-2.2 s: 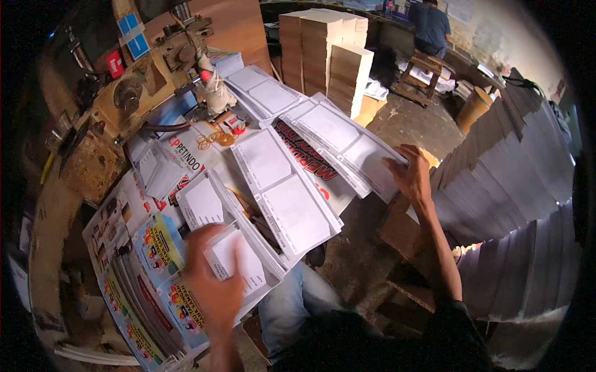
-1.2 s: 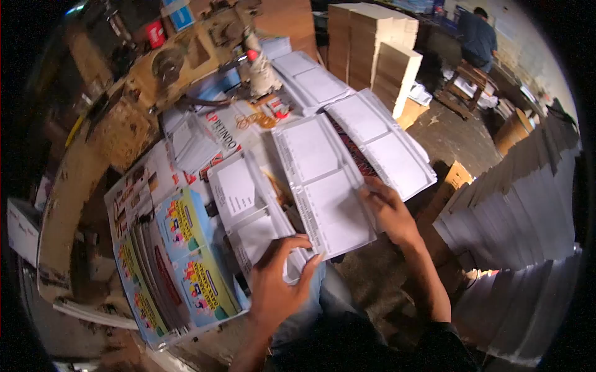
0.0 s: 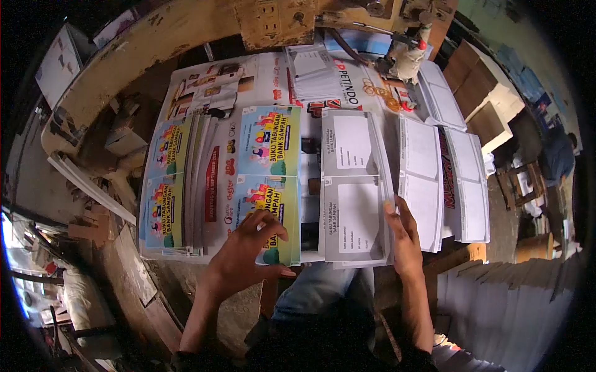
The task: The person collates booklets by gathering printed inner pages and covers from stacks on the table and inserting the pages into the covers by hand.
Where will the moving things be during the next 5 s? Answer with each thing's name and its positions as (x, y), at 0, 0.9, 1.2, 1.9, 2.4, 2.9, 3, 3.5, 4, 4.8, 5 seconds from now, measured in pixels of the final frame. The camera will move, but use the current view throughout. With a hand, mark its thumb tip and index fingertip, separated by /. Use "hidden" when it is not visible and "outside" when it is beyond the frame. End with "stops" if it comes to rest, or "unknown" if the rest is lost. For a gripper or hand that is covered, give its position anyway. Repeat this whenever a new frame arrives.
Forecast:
printed inner booklet pages: (357, 186) (357, 173) (290, 188) hidden hidden hidden hidden hidden hidden hidden hidden
colourful booklet cover: (268, 181) (264, 168) (268, 173) (167, 177) (175, 175) stops
printed inner booklet pages: hidden hidden hidden hidden (478, 187) (481, 213) (480, 216) (475, 224) (467, 204) (431, 195) (426, 191)
left hand: (289, 268)/(278, 237) (238, 250)/(233, 250) (249, 252)/(244, 251) (144, 202)/(138, 189) (274, 208)/(268, 183) (431, 249)/(431, 233) (430, 246)/(430, 232) (432, 254)/(432, 230) (432, 238)/(430, 233) (366, 242)/(366, 232) (340, 235)/(336, 230)
right hand: (386, 207)/(395, 199) (374, 208)/(396, 179) (294, 211)/(315, 183) (313, 233)/(323, 189) (481, 210)/(492, 205) (497, 248)/(499, 247) (498, 252)/(499, 251) (487, 248)/(493, 241) (477, 232)/(483, 221) (437, 224)/(452, 207) (429, 222)/(443, 199)

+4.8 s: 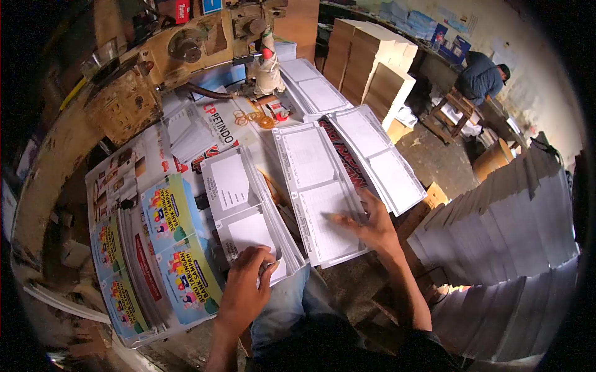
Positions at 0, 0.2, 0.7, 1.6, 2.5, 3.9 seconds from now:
printed inner booklet pages: (324, 191) (315, 191) (248, 220) (242, 222) (210, 254) hidden
left hand: (273, 267)/(267, 258) (239, 274)/(234, 271) (224, 311)/(197, 285) (200, 314)/(194, 306) (181, 317)/(178, 314) (117, 257)/(88, 238)
right hand: (342, 215)/(355, 189) (330, 218)/(338, 188) (283, 232)/(284, 209) (256, 249)/(262, 220) (220, 269)/(233, 237) (381, 197)/(418, 166)

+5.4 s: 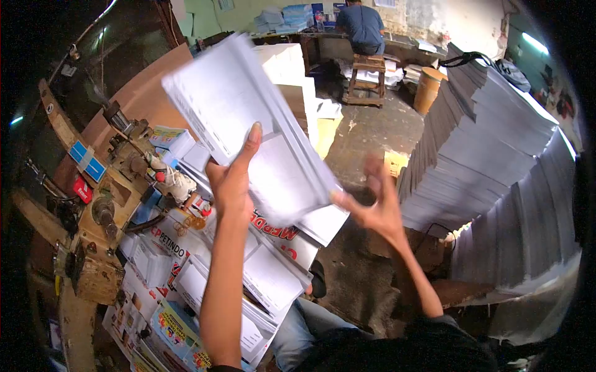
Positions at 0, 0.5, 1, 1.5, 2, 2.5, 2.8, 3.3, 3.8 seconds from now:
stack of white ledger pages: (251, 130) (294, 196) (306, 199) (279, 167) (289, 174) (286, 171) (287, 167) (296, 197) (294, 210)
left hand: (261, 133)/(241, 131) (302, 211)/(266, 213) (318, 225)/(295, 217) (257, 163)/(253, 167) (281, 186)/(261, 166) (292, 185)/(271, 162) (303, 179)/(274, 164) (293, 190)/(261, 184) (313, 244)/(311, 216)
right hand: (340, 194)/(369, 153) (347, 209)/(361, 216) (341, 217)/(347, 210) (334, 222)/(339, 202) (318, 173)/(319, 146) (318, 157)/(308, 125) (291, 158)/(298, 137) (271, 147)/(277, 146) (271, 179)/(279, 167)

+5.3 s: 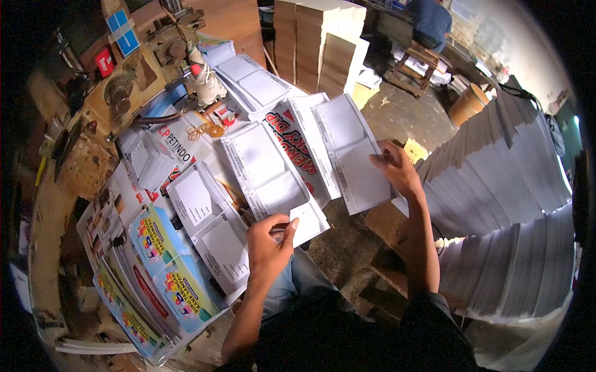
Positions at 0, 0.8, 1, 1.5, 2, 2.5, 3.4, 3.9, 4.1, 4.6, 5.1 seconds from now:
stack of grey title pages: (212, 226) (212, 226) (212, 226) (212, 226) (212, 226) (212, 226) (212, 226) (214, 231) (232, 259) (203, 236) (212, 234)
printed inner booklet pages: (354, 153) (277, 189) (277, 189) (223, 227) (215, 232) (173, 261) hidden hidden hidden hidden hidden
colourful booklet cover: (170, 265) (170, 265) (170, 265) (170, 265) (167, 269) (167, 268) (127, 310) stops
left hand: (300, 222)/(292, 226) (264, 272)/(242, 254) (254, 273)/(236, 260) (224, 291)/(216, 284) (200, 318)/(187, 306) (187, 321)/(182, 314) (145, 326)/(132, 322) (255, 304)/(267, 297) (267, 311)/(266, 302) (241, 310)/(219, 297) (227, 291)/(204, 288)
right hand: (371, 159)/(375, 152) (301, 184)/(314, 175) (295, 185)/(312, 175) (240, 232)/(241, 207) (224, 240)/(235, 215) (176, 284)/(176, 255) (203, 236)/(190, 226) (199, 197)/(191, 178) (213, 231)/(200, 204) (195, 184)/(187, 169) (221, 176)/(206, 158)

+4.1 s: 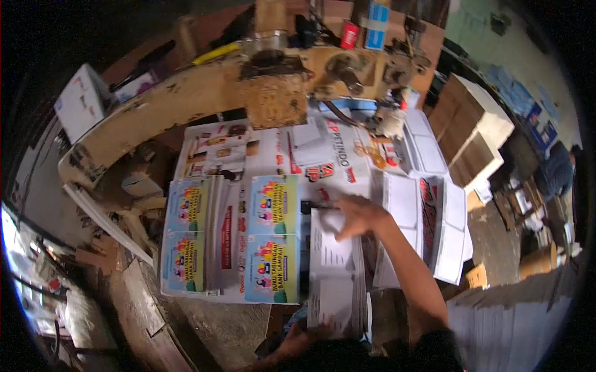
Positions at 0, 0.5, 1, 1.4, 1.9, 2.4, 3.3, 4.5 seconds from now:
stack of white ledger pages: (399, 228) (399, 228) (399, 228) (399, 228) (399, 228) (399, 228) (405, 232) (432, 251)
stack of grey title pages: (337, 270) (351, 240) (349, 243) (347, 241) (343, 242) (336, 240) (342, 241) (342, 241)
left hand: (327, 327)/(324, 319) (343, 316)/(327, 295) (331, 294)/(314, 280) (325, 294)/(308, 281) (321, 293)/(306, 279) (319, 289)/(301, 279) (356, 330)/(360, 323) (395, 323)/(383, 300)
right hand: (342, 239)/(339, 209) (366, 197)/(365, 180) (381, 205)/(379, 182) (377, 203)/(372, 181) (376, 201)/(367, 170) (369, 200)/(363, 181) (398, 186)/(390, 176) (440, 210)/(433, 183)

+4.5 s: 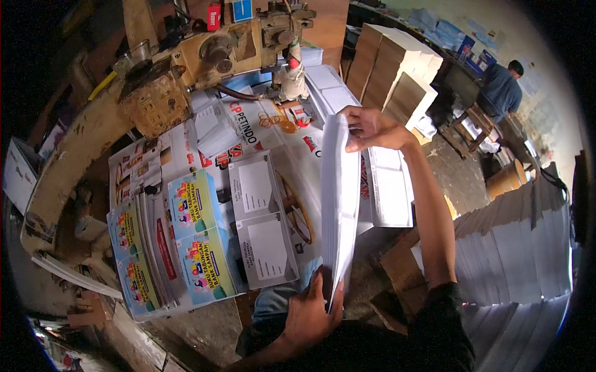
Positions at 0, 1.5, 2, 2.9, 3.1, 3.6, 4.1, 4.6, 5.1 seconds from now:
stack of white ledger pages: (339, 205) (324, 203) (305, 204) stops
printed inner booklet pages: hidden hidden (389, 176) (345, 208) (333, 213) (332, 213) (264, 224) (260, 223) (214, 228)
left hand: (340, 289)/(320, 268) (339, 256)/(331, 247) (366, 271)/(360, 249) (336, 268)/(331, 258) (312, 276)/(302, 256) (271, 273)/(269, 265) (240, 293)/(226, 272) (200, 285)/(197, 284) (194, 286)/(178, 274)
right hand: (350, 156)/(336, 130) (317, 141)/(309, 120) (401, 186)/(415, 180) (368, 227)/(377, 206) (362, 215)/(369, 212) (343, 228)/(357, 208) (290, 229)/(300, 220) (269, 241)/(288, 215) (211, 262)/(213, 233)

